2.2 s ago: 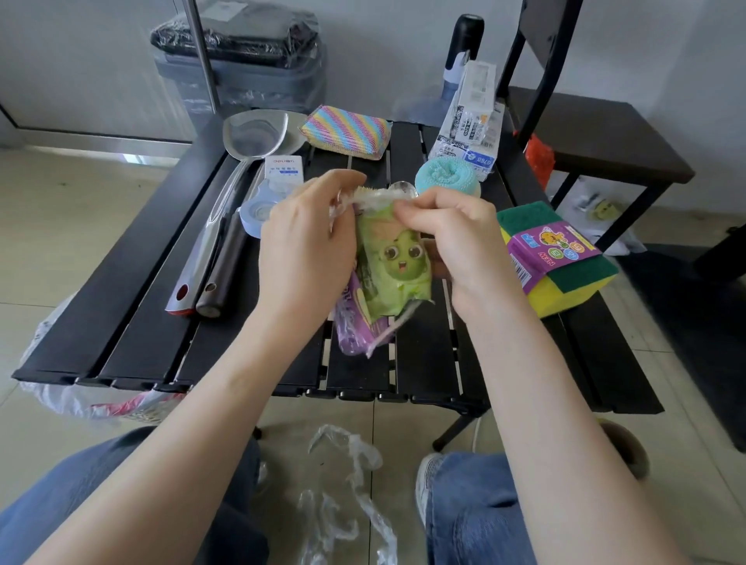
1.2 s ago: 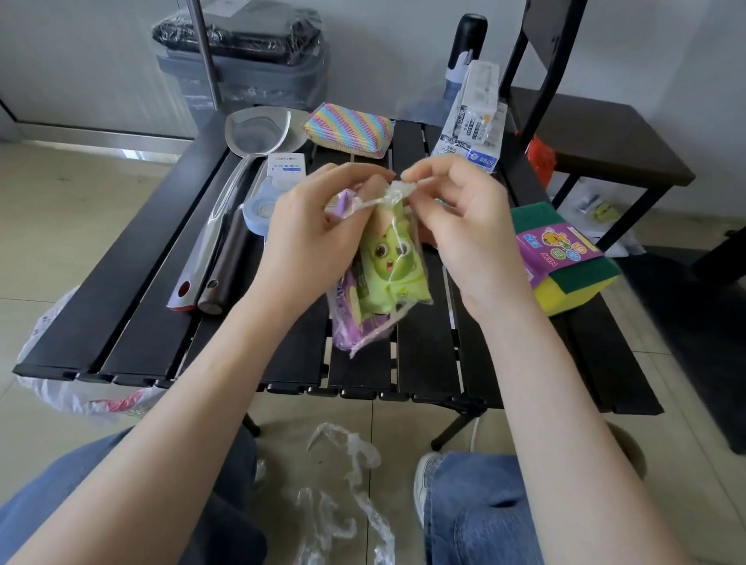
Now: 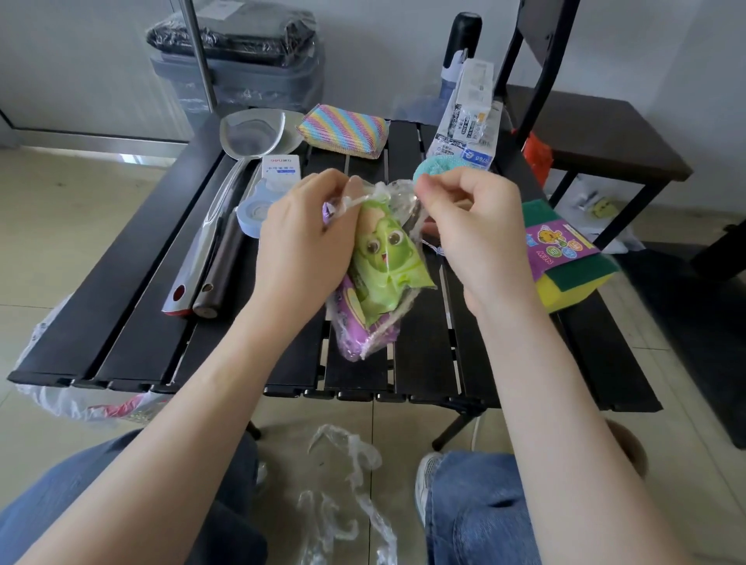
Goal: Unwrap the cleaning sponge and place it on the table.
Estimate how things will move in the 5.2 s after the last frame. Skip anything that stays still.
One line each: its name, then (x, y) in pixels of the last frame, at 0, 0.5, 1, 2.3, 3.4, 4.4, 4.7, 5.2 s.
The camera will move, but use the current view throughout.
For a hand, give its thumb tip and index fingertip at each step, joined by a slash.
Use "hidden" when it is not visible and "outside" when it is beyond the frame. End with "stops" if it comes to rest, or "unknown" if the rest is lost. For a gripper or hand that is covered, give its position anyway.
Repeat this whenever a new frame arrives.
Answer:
green and purple snack packets: (375, 274) (401, 263) (377, 231) (395, 198) (423, 183) (405, 218) (394, 234) (397, 176)
crumpled clear snack wrap: (379, 198) (387, 188) (311, 162) (349, 178) (376, 191) (307, 187) (277, 179) (332, 263)
left hand: (351, 176)/(351, 207) (370, 173)/(391, 178) (278, 135)/(332, 158) (350, 190)/(388, 190) (409, 229)/(399, 205) (308, 153)/(313, 155) (262, 171)/(262, 152) (372, 136)/(388, 193)
right hand: (417, 177)/(411, 191) (476, 170)/(462, 179) (423, 145)/(413, 174) (417, 187)/(418, 154) (423, 185)/(426, 174) (410, 208)/(394, 191) (419, 222)/(388, 193) (413, 167)/(396, 161)

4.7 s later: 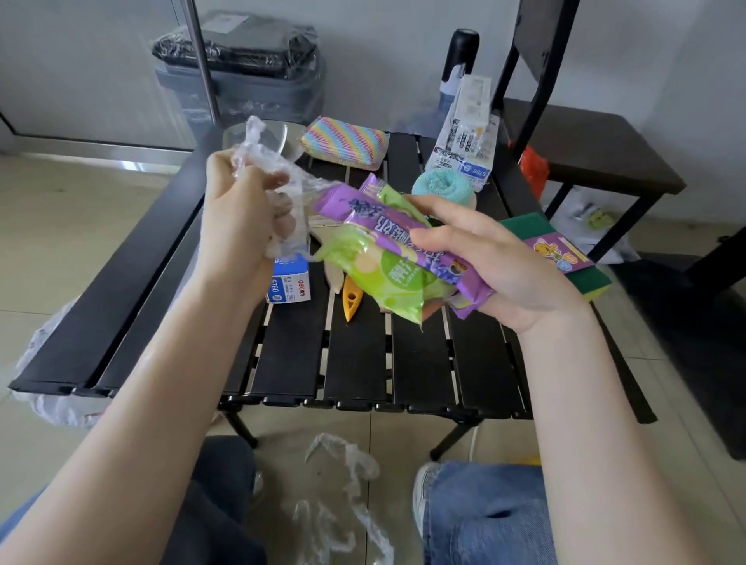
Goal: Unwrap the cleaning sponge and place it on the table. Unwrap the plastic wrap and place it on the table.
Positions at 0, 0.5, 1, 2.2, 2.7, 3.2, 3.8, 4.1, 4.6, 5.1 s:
green and purple snack packets: (394, 248) (398, 190) (351, 75) (309, 154) stops
crumpled clear snack wrap: (280, 192) (333, 275) (293, 149) outside hidden hidden hidden hidden hidden hidden
wrapped bundle of white and blue boxes: (466, 133) (466, 133) (466, 133) (466, 133) (466, 133) (466, 133) (471, 135) (497, 68) (399, 81) (387, 139)
clear plastic film of the box bundle: hidden hidden hidden hidden hidden hidden hidden hidden (412, 55) (390, 124)
left hand: (265, 185)/(266, 167) (373, 154)/(388, 208) (303, 77)/(322, 91) outside outside (393, 113)/(382, 88) (483, 121)/(464, 127) (511, 86)/(482, 76) (415, 56)/(360, 17) (377, 165)/(324, 93)
right hand: (418, 237)/(388, 208) (412, 182)/(396, 176) (345, 85)/(356, 69) outside (33, 147)/(28, 127) (451, 91)/(452, 66) (476, 110)/(474, 130) (500, 77)/(503, 76) (435, 143)/(424, 133) (397, 147)/(398, 132)

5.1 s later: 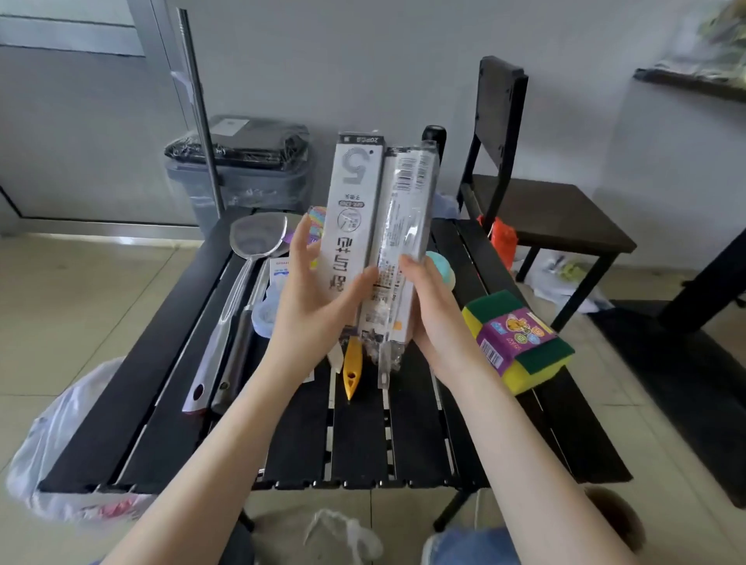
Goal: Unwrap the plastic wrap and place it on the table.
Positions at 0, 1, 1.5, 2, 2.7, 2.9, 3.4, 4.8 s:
wrapped bundle of white and blue boxes: (375, 239) (372, 247) (374, 256) (384, 260) (370, 268) (368, 268) (395, 259) (383, 279)
clear plastic film of the box bundle: (379, 239) (373, 249) (375, 255) (385, 259) (370, 266) (368, 266) (391, 260) (368, 268)
left hand: (370, 271)/(325, 216) (361, 280)/(337, 230) (367, 287)/(328, 226) (372, 292)/(339, 232) (365, 277)/(328, 234) (364, 271)/(329, 231) (388, 300)/(359, 243) (353, 254)/(333, 264)
right hand: (386, 259)/(385, 241) (426, 266)/(414, 252) (409, 263)/(390, 281) (396, 267)/(397, 234) (379, 277)/(380, 242) (371, 271)/(390, 233) (384, 268)/(418, 228) (376, 298)/(408, 216)

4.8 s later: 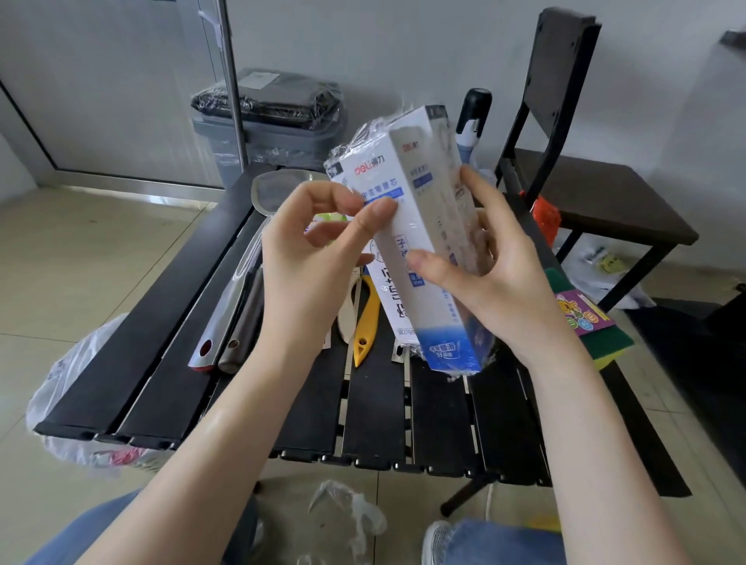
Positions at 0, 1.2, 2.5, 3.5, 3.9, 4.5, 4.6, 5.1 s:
wrapped bundle of white and blue boxes: (417, 239) (456, 287) (436, 280) (434, 288) (430, 307) (496, 351) (506, 358) (490, 381)
slim white pen refill box: (390, 291) (415, 319) (423, 320) (417, 324) (403, 340) (433, 362) (439, 376) (425, 421)
clear plastic film of the box bundle: (402, 221) (426, 258) (411, 267) (411, 275) (410, 290) (470, 318) (478, 318) (451, 366)
left hand: (387, 201)/(362, 212) (384, 217)/(392, 209) (316, 201)/(320, 210) (342, 209)/(347, 196) (353, 194)/(358, 201) (414, 171)/(421, 199) (389, 186)/(402, 212) (425, 255)/(372, 249)
right hand: (410, 256)/(454, 165) (469, 312)/(450, 210) (468, 238)/(446, 245) (448, 227)/(450, 243) (446, 260)/(439, 255) (523, 277)/(454, 280) (557, 262)/(461, 274) (502, 295)/(526, 275)

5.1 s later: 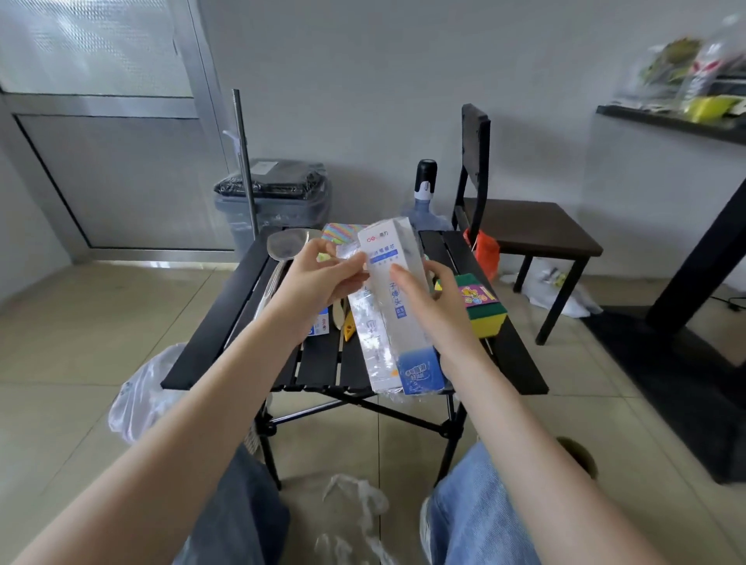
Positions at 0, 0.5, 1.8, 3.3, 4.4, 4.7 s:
wrapped bundle of white and blue boxes: (396, 305) (390, 301) (410, 278) (419, 292) (440, 313) (440, 312)
slim white pen refill box: (371, 326) (363, 322) hidden (382, 305) (370, 326) (358, 345)
clear plastic film of the box bundle: (379, 301) (371, 294) (396, 276) (393, 293) (408, 276) (414, 272)
left hand: (362, 254)/(340, 254) (355, 258)/(346, 257) (370, 295)/(377, 292) (356, 308)/(357, 310) (349, 276)/(357, 290) (355, 265)/(364, 276)
right hand: (391, 265)/(410, 261) (392, 253)/(408, 257) (383, 274)/(439, 234) (439, 252)/(434, 262) (474, 284)/(441, 287) (474, 283)/(438, 284)

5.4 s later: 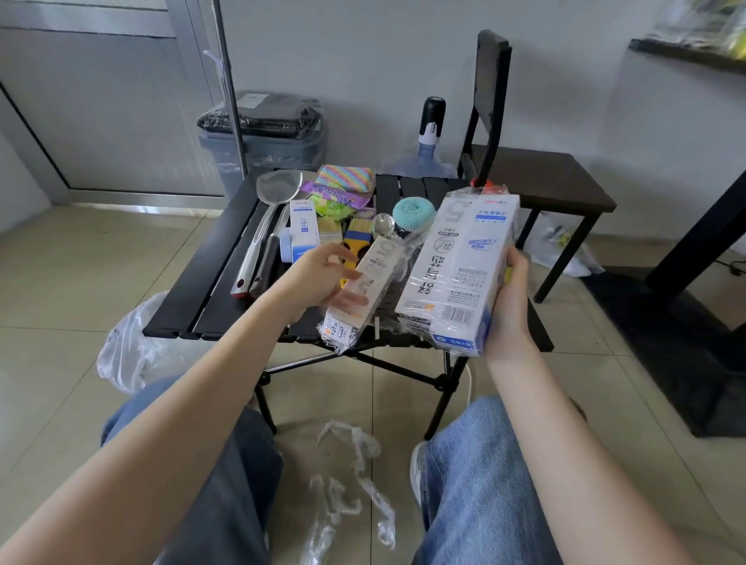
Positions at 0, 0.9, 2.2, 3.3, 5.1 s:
wrapped bundle of white and blue boxes: (460, 268) (468, 254) (442, 250) (440, 250) (462, 249)
clear plastic film of the box bundle: (437, 268) (413, 266) (394, 229) (408, 225) (406, 179)
left hand: (351, 273)/(359, 263) (388, 228)/(395, 251) (349, 197)/(370, 188) (377, 194)/(387, 236) (359, 197)/(370, 224)
right hand: (502, 242)/(467, 245) (508, 221)/(471, 232) (418, 227)/(459, 212) (445, 224)/(433, 233) (491, 225)/(464, 219)

